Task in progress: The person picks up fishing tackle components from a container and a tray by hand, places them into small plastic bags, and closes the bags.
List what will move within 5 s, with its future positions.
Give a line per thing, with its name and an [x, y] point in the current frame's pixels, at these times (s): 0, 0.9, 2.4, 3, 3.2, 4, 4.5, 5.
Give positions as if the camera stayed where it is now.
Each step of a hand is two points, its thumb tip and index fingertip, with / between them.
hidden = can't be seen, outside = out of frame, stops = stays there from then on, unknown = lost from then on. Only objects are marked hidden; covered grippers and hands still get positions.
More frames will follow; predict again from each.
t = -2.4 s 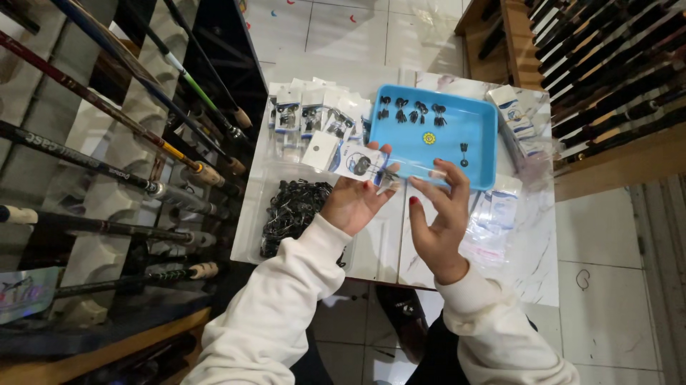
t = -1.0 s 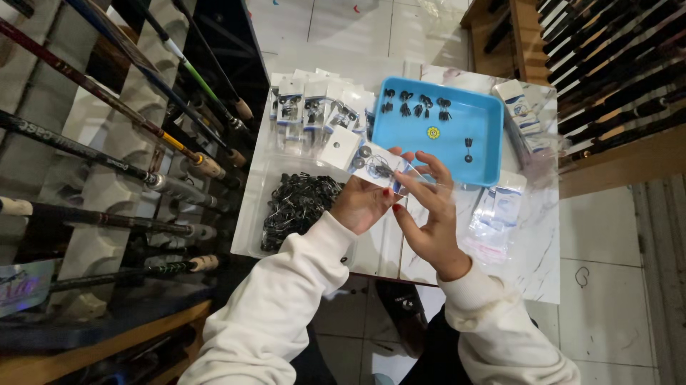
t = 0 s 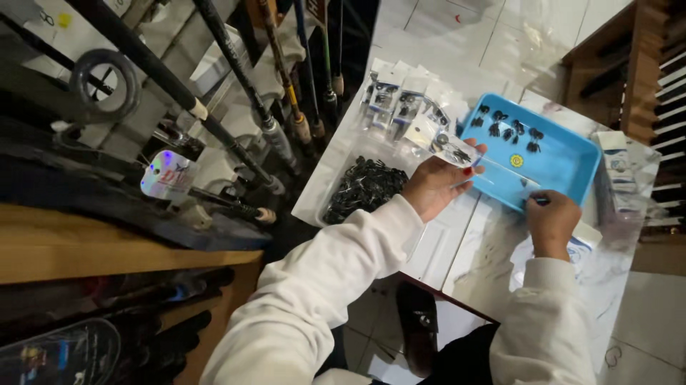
small plastic bag with header card: [446, 147] [461, 164] [466, 168] [464, 163] [462, 162] [470, 166] [452, 164] [474, 171]
black ring guide: [535, 195] [497, 195] [503, 193] [490, 181] [488, 179] [478, 177] hidden hidden
left hand: [469, 174]/[473, 146] [483, 191]/[490, 151] [482, 200]/[496, 163] [479, 189]/[487, 151] [479, 188]/[487, 150] [487, 195]/[496, 157] [471, 184]/[478, 168] [486, 195]/[476, 176]
right hand: [530, 200]/[534, 196] [516, 196]/[516, 191] [517, 202]/[521, 193] [508, 199]/[513, 183] [506, 202]/[511, 183] [485, 210]/[491, 187] [518, 200]/[518, 190] [489, 202]/[494, 190]

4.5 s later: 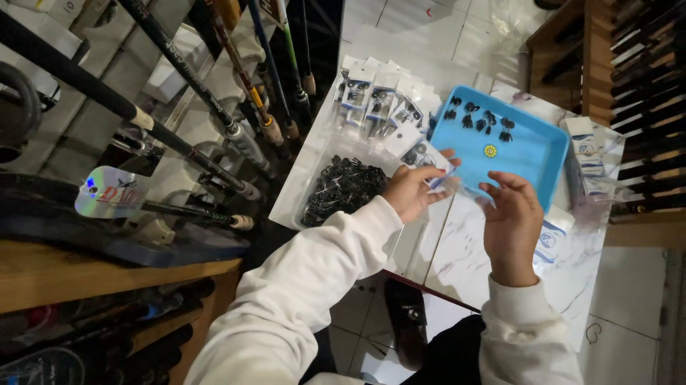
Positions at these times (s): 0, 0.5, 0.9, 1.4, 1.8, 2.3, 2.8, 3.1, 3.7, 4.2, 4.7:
small plastic bag with header card: [424, 157] [445, 163] [430, 126] [366, 81] [378, 97] [374, 100] [367, 94] stops
left hand: [446, 176]/[453, 159] [461, 186]/[451, 167] [417, 133]/[403, 111] [363, 115]/[349, 77] [370, 121]/[381, 106] [380, 130]/[382, 129] [368, 123]/[374, 106] [366, 124]/[366, 102] [397, 126]/[394, 121] [441, 177]/[423, 144] [438, 173]/[430, 144]
right hand: [491, 189]/[491, 179] [464, 193]/[468, 181] [477, 188]/[478, 174] [485, 187]/[485, 174] [486, 187]/[486, 173] [491, 187]/[491, 174] [491, 187]/[489, 174] [489, 186]/[489, 173] [490, 185]/[488, 174] [489, 185]/[489, 173] [510, 197]/[515, 187]

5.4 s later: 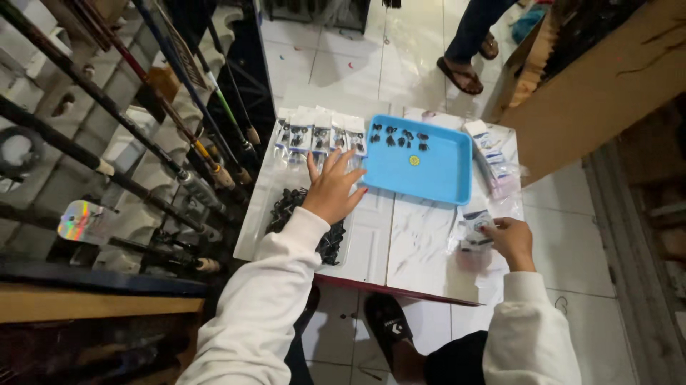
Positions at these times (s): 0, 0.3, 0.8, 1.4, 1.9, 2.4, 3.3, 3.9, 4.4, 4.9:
small plastic bag with header card: [478, 230] [478, 226] [412, 209] [350, 179] [343, 182] [345, 182] [359, 181] [363, 166] [335, 151] [330, 151]
left hand: [364, 193]/[364, 177] [366, 197]/[369, 180] [421, 216]/[425, 232] [359, 181]/[368, 173] [351, 181]/[360, 172] [356, 184]/[364, 175] [384, 189]/[382, 173] [363, 169]/[356, 153] [343, 160]/[345, 151] [339, 156]/[343, 149]
right hand: [484, 228]/[496, 222] [483, 226]/[496, 225] [413, 214]/[408, 212] [384, 219]/[383, 223] [389, 212]/[389, 217] [390, 217]/[383, 215] [404, 202]/[406, 210] [420, 181]/[418, 182] [420, 162]/[427, 144] [420, 164]/[420, 163]

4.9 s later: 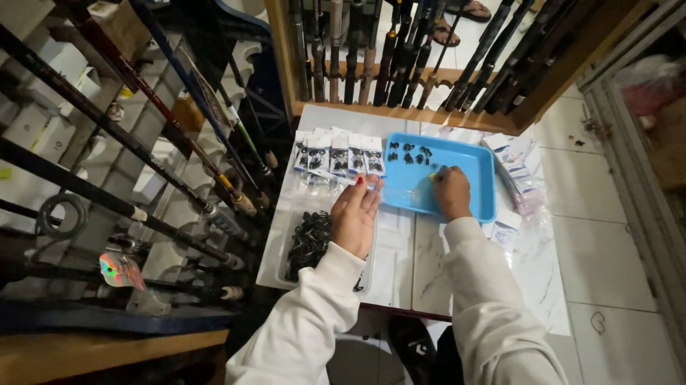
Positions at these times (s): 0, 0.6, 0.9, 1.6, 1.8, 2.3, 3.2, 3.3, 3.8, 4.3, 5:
small plastic bag with header card: [352, 182] [359, 182] [362, 182] [363, 185] [363, 181] [352, 175] [370, 188] [371, 188] [365, 186] [374, 190] [362, 182]
bunch of black ring guides: [436, 174] [449, 173] [455, 173] [464, 169] [477, 158] [430, 180] [386, 187] [381, 186] [370, 184] [368, 188] hidden
left hand: [358, 182]/[362, 175] [362, 179]/[366, 176] [363, 179]/[366, 175] [366, 177]/[370, 177] [367, 178]/[372, 176] [355, 177]/[356, 158] [385, 198]/[380, 165] [380, 196]/[377, 165] [373, 193]/[372, 165] [385, 197]/[385, 171] [359, 181]/[359, 167]
right hand: [438, 180]/[438, 179] [462, 175]/[456, 169] [460, 180]/[462, 172] [476, 170]/[476, 164] [482, 165]/[480, 159] [434, 184]/[436, 175] [406, 184]/[409, 178] [407, 184]/[405, 177] [418, 194]/[396, 179] [404, 206]/[384, 190] [426, 181]/[418, 172]

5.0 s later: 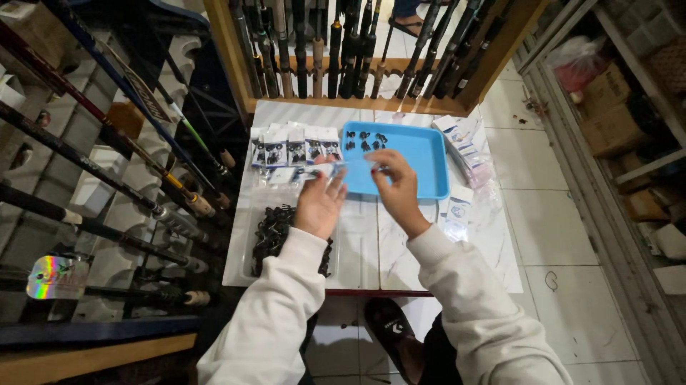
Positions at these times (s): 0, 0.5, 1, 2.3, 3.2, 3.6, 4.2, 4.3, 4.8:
bunch of black ring guides: [389, 166] [389, 166] [391, 177] [385, 150] [378, 158] [377, 168] [368, 165] [366, 171] [346, 165]
left hand: [314, 171]/[314, 157] [317, 171]/[318, 163] [315, 171]/[317, 162] [315, 171]/[316, 162] [328, 179]/[317, 154] [333, 183]/[325, 152] [329, 183]/[318, 151] [331, 184]/[320, 153] [344, 187]/[333, 158]
right hand: [380, 165]/[371, 157] [383, 184]/[384, 176] [394, 182]/[394, 169] [388, 161]/[380, 134] [383, 160]/[375, 153] [382, 170]/[370, 151] [382, 166]/[376, 153] [380, 166]/[376, 156] [361, 164]/[368, 156]

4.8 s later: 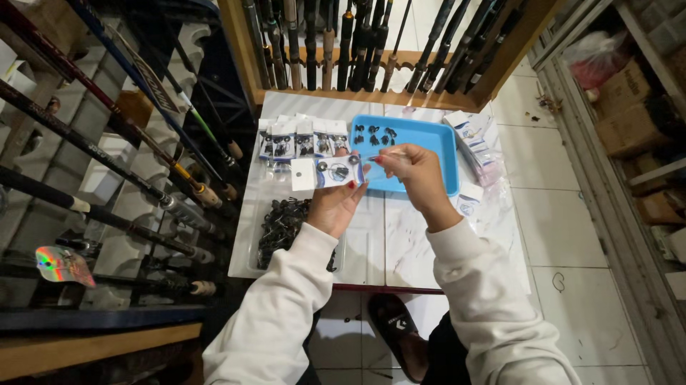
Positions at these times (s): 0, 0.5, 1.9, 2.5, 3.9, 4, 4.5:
small plastic bag with header card: [337, 171] [324, 167] [338, 172] [316, 166] [339, 175] [342, 178] [359, 186]
bunch of black ring guides: [360, 159] [345, 158] [344, 168] hidden hidden hidden hidden
black ring guide: [400, 174] [400, 174] [400, 174] [400, 174] [395, 188] [394, 187] [378, 194]
left hand: [355, 182]/[344, 151] [338, 175]/[330, 148] [355, 181]/[345, 155] [331, 172]/[325, 161] [361, 197]/[357, 162] [367, 200]/[364, 166] [375, 200]/[370, 165]
right hand: [373, 158]/[381, 150] [384, 165]/[372, 157] [377, 179]/[357, 162] [402, 185]/[409, 177] [411, 190]/[410, 187] [408, 193]/[408, 193] [394, 193]/[392, 189]

